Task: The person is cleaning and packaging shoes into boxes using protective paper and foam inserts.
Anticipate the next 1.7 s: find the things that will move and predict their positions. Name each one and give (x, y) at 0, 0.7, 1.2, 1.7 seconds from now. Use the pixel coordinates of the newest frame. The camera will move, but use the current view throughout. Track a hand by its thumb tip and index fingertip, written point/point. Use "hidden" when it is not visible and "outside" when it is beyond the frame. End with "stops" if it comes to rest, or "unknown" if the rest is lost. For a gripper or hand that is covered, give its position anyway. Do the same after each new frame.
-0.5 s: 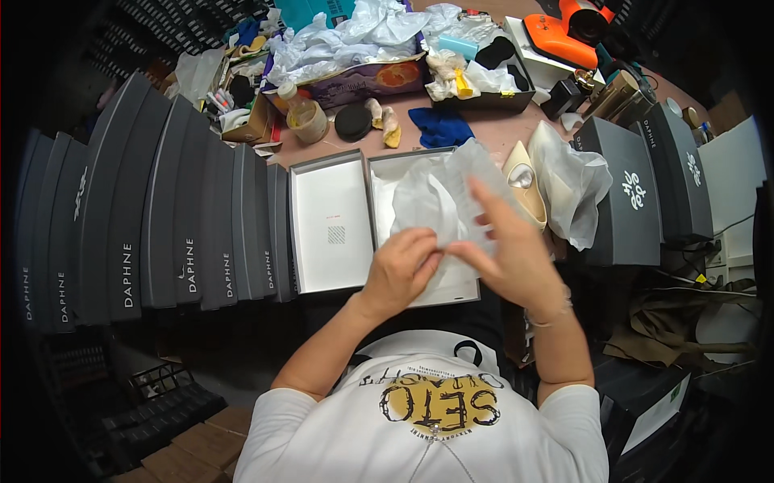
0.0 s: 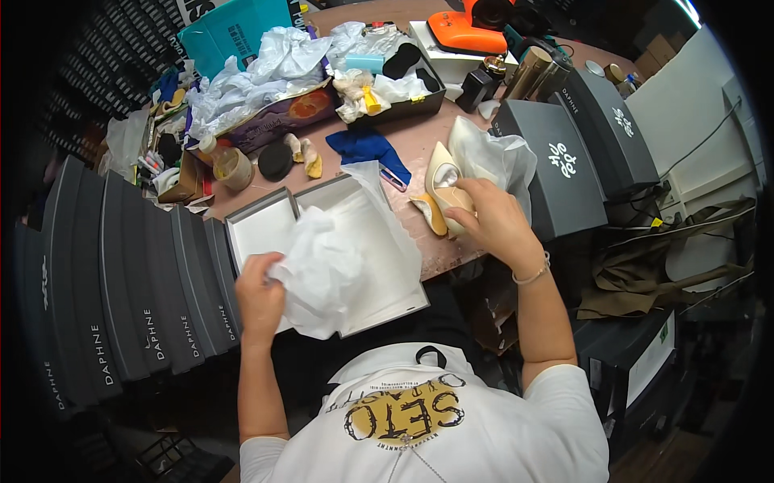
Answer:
cream pointed-toe shoe: (447, 191) (293, 252) (272, 284) (274, 309)
white translucent shoe wrapping bag: (318, 272) (234, 224) stops
left hand: (271, 281)/(278, 261) (299, 267)/(323, 234) (292, 303)/(281, 269) (259, 338)/(286, 301)
right hand: (454, 210)/(462, 186) (376, 357)/(372, 280) (368, 358)/(359, 280) (348, 312)/(323, 289)

